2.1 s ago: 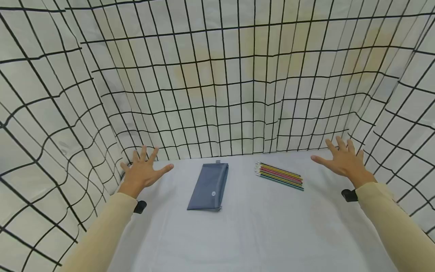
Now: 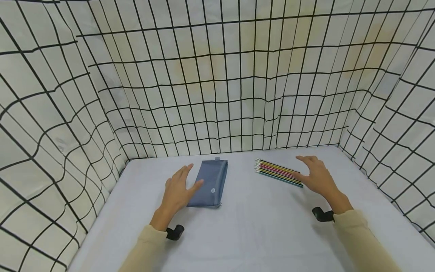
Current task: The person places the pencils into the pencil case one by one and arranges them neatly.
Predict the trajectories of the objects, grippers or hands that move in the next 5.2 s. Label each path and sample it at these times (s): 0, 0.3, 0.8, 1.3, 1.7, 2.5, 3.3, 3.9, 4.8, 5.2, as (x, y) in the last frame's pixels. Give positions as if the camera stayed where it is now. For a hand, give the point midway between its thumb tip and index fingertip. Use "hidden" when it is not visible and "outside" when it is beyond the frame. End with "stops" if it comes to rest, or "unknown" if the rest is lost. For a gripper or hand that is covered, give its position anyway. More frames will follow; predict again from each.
teal pencil: (280, 180) (280, 180) (280, 180) (280, 180) (280, 180) (276, 180) (274, 181) (273, 182) (248, 186) (242, 188)
left hand: (189, 172) (195, 171) (202, 177) (205, 181) stops
right hand: (286, 165) (274, 165) (265, 167) (267, 173) (267, 176) (268, 179) (267, 178) (263, 174) (242, 177) (236, 178)

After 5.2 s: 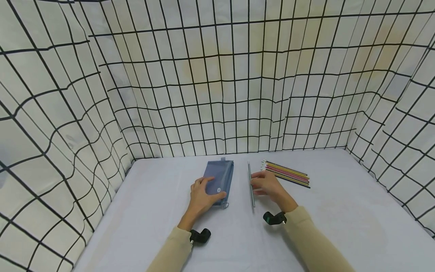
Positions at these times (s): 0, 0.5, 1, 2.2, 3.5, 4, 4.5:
teal pencil: (251, 187) (238, 187) (230, 187) hidden hidden hidden hidden
right hand: (242, 179) (229, 179) (221, 177) (219, 176) (267, 171) (274, 174) (277, 176)

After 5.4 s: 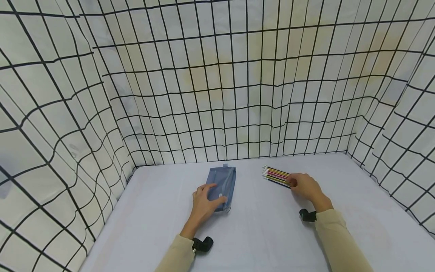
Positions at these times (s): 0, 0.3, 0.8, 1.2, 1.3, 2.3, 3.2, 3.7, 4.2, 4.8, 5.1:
dark blue pencil: (286, 186) (286, 186) (286, 185) (287, 183) (287, 183) (282, 180) (275, 180) (269, 183) (260, 188) (251, 193) (246, 193)
right hand: (281, 186) (280, 186) (279, 185) (278, 183) (278, 183) (272, 178) (265, 178) (259, 180) (251, 184) (241, 189) (236, 189)

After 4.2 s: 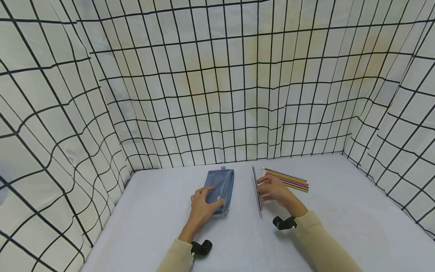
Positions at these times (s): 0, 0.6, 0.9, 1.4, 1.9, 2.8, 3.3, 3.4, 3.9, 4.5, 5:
dark blue pencil: (257, 189) (248, 194) (243, 194) (236, 192) (232, 190) hidden hidden hidden hidden hidden hidden
right hand: (249, 186) (240, 191) (234, 191) (227, 189) (224, 187) (218, 186) (221, 186) (224, 185) (246, 182) (263, 178) (270, 179)

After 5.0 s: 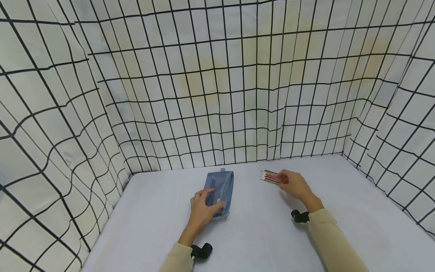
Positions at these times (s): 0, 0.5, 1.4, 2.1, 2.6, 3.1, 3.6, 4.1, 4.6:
yellow pencil: (276, 183) (276, 183) (281, 189) (281, 190) (281, 189) (277, 187) (272, 188) (266, 188) (254, 194)
right hand: (270, 181) (272, 182) (273, 186) (272, 186) (270, 183) (265, 181) (262, 180) (255, 180) (247, 184)

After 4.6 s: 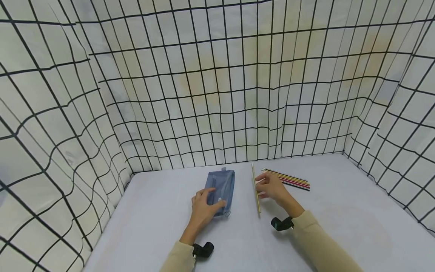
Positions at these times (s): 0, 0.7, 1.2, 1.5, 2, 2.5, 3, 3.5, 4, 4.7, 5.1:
yellow pencil: (256, 191) (246, 197) (239, 196) (234, 194) (231, 194) (227, 196) hidden hidden hidden hidden hidden
right hand: (248, 183) (237, 191) (230, 191) (225, 189) (222, 186) (219, 186) (222, 187) (242, 184) (261, 177) (273, 179) (274, 181)

